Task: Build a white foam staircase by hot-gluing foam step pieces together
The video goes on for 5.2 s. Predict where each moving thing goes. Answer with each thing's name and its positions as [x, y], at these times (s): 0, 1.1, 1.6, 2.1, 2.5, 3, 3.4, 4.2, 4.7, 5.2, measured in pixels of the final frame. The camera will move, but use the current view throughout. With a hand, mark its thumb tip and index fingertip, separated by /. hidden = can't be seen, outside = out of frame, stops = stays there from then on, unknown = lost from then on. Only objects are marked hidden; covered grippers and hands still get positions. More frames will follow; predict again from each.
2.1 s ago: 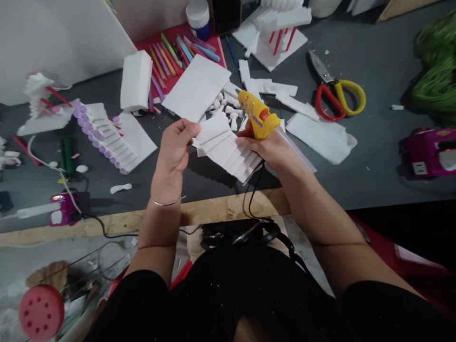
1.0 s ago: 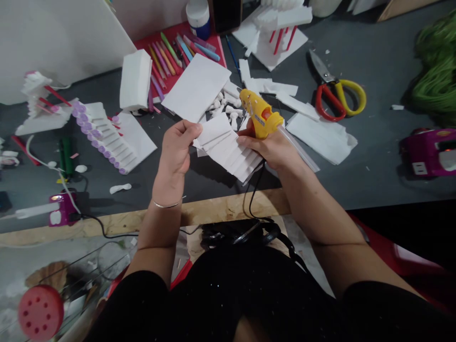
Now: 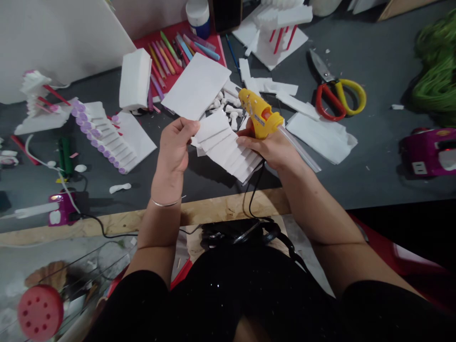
yellow hot glue gun: [260, 114] [260, 113] [262, 112] [266, 107] [263, 109] [264, 108] [264, 110] [271, 106] stops
plain white foam staircase: [228, 148] [227, 149] [228, 144] [229, 153] [232, 157] [231, 156] [231, 155] [236, 152] stops
small white foam step piece: hidden hidden hidden hidden hidden hidden hidden [201, 143] [192, 138] [195, 121]
left hand: [202, 119]/[191, 134] [202, 120]/[190, 133] [199, 115]/[210, 129] [219, 129]/[219, 139] [221, 126]/[224, 142] [219, 126]/[220, 142] [213, 122]/[215, 140] [190, 143]/[199, 133] [189, 143]/[187, 141] [198, 124]/[198, 123]
right hand: [234, 141]/[248, 132] [232, 141]/[242, 128] [233, 137]/[243, 128] [241, 126]/[249, 127] [236, 133]/[244, 126] [240, 127]/[246, 126] [237, 131]/[245, 124] [246, 130]/[250, 121] [246, 130]/[248, 120] [243, 130]/[245, 119]

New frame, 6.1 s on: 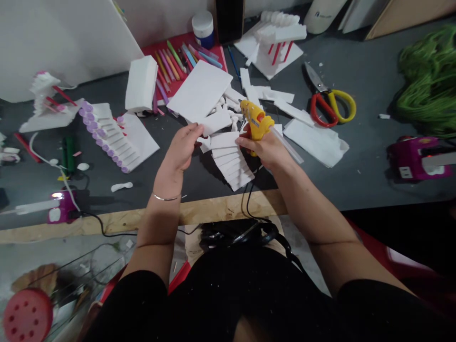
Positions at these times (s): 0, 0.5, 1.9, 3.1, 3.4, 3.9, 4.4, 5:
small white foam step piece: [215, 122] [222, 130] stops
left hand: [207, 122]/[204, 134] [215, 128]/[204, 136] stops

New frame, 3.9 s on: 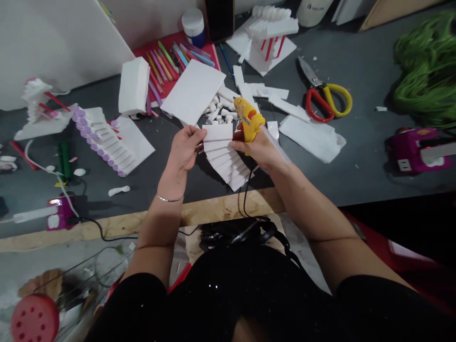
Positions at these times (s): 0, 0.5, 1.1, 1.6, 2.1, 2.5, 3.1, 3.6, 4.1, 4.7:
yellow hot glue gun: [249, 119] [248, 119] [248, 118] [249, 119] [254, 116] [258, 112] [234, 144] stops
plain white foam staircase: [226, 162] [226, 162] [226, 163] [226, 163] [227, 158] [229, 159] [219, 152] stops
small white foam step piece: [217, 132] [217, 133] [217, 133] [217, 134] [199, 133] [221, 132] [211, 125] [213, 124] [212, 123] [208, 123]
left hand: [212, 130]/[196, 139] [211, 129]/[195, 139] [210, 131]/[195, 140] [210, 130]/[195, 140] [189, 132]/[190, 135] [217, 144]/[211, 149] [209, 140]/[205, 145] [210, 141]/[205, 145] [210, 140]/[205, 145] [208, 138]/[200, 143]
right hand: [224, 142]/[235, 132] [225, 144]/[234, 131] [224, 142]/[235, 130] [225, 143]/[236, 131] [229, 140]/[238, 128] [234, 131]/[243, 124] [218, 158]/[226, 161] [217, 161]/[222, 162] [216, 158]/[223, 160] [219, 155]/[223, 159]

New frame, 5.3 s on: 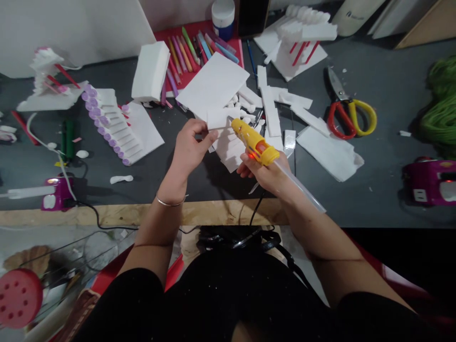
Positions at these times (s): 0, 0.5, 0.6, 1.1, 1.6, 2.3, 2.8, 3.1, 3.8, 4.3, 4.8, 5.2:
yellow hot glue gun: [255, 143] [264, 135] [268, 135] [253, 144] [256, 141] [260, 139] [257, 143] [253, 146] [258, 141] [286, 118] [287, 116] [278, 120]
plain white foam staircase: [229, 148] [226, 144] [226, 144] [229, 151] [226, 148] [227, 147] [229, 149] [230, 151] [227, 147] [243, 155] [244, 155] [240, 157]
small white foam step piece: [220, 119] [215, 114] [215, 114] [222, 119] [218, 115] [218, 115] [220, 118] [221, 119] [217, 116] [233, 121] [212, 125] [203, 115]
left hand: [220, 132]/[209, 137] [210, 126]/[202, 133] [211, 127]/[202, 133] [222, 132]/[211, 139] [214, 129]/[205, 136] [214, 130]/[205, 136] [218, 132]/[207, 138] [220, 133]/[210, 139] [216, 128]/[204, 135] [231, 134]/[217, 144] [209, 122]/[206, 131] [198, 115]/[193, 111]
right hand: [236, 154]/[237, 156] [244, 144]/[248, 161] [246, 144]/[248, 161] [236, 156]/[234, 156] [238, 153]/[241, 158] [241, 150]/[245, 157] [236, 154]/[247, 160] [234, 156]/[252, 165] [238, 151]/[253, 157] [251, 138]/[266, 132] [247, 137]/[260, 128] [242, 140]/[258, 134]

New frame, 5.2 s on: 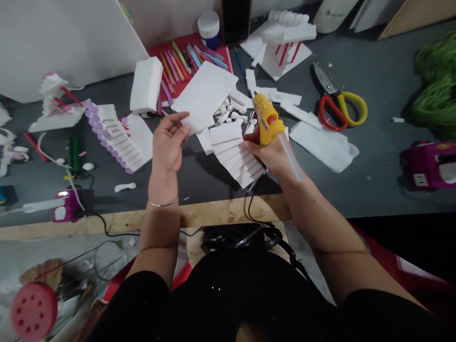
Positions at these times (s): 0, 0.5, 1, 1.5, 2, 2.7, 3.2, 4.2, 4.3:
yellow hot glue gun: [268, 119] [262, 124] stops
small white foam step piece: [197, 121] [216, 134] stops
left hand: [192, 121]/[187, 117] [208, 126]/[204, 130] stops
right hand: [236, 140]/[251, 134] [234, 150]/[248, 138] [233, 152]/[245, 139] [233, 152]/[246, 139] [232, 153]/[242, 137] [232, 154]/[244, 139] stops

